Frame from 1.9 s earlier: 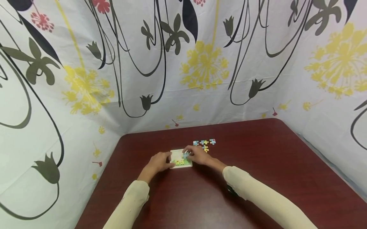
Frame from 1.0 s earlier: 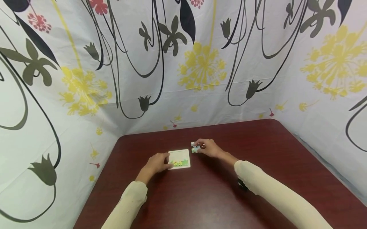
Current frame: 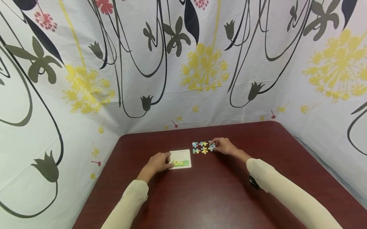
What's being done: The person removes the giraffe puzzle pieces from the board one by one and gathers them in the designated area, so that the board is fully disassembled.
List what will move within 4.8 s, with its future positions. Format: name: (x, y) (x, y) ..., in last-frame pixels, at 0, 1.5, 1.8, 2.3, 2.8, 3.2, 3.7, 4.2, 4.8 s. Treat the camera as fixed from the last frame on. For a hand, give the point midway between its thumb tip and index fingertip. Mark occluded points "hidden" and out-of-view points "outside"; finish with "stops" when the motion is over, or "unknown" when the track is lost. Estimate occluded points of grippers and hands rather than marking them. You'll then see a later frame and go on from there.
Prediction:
right hand: (215, 147) (211, 148) (202, 150) (191, 155) (183, 159) (179, 160) (178, 162) (178, 161) (179, 156)

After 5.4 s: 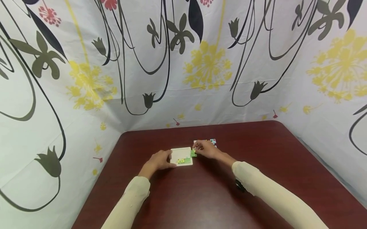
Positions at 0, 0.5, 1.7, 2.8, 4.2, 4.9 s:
right hand: (198, 150) (202, 151) (203, 153) (195, 155) (186, 160) (187, 157)

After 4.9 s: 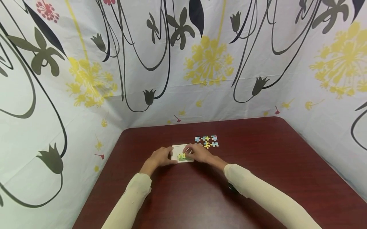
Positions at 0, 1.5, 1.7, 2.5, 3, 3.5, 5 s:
yellow and green puzzle piece: (182, 156) (207, 152) (207, 152) (208, 152) hidden hidden (210, 153)
right hand: (188, 154) (213, 150) (213, 150) (215, 150) (208, 150) (199, 151) (191, 155)

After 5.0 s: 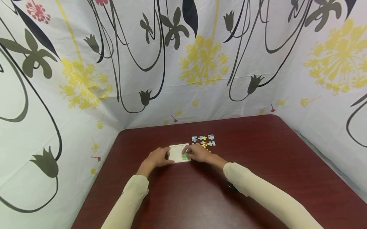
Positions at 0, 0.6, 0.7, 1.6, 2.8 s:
green corner puzzle piece: (185, 156) (194, 152) (197, 150) (212, 149) (215, 151)
right hand: (188, 155) (197, 148) (200, 148) (215, 146) (217, 149)

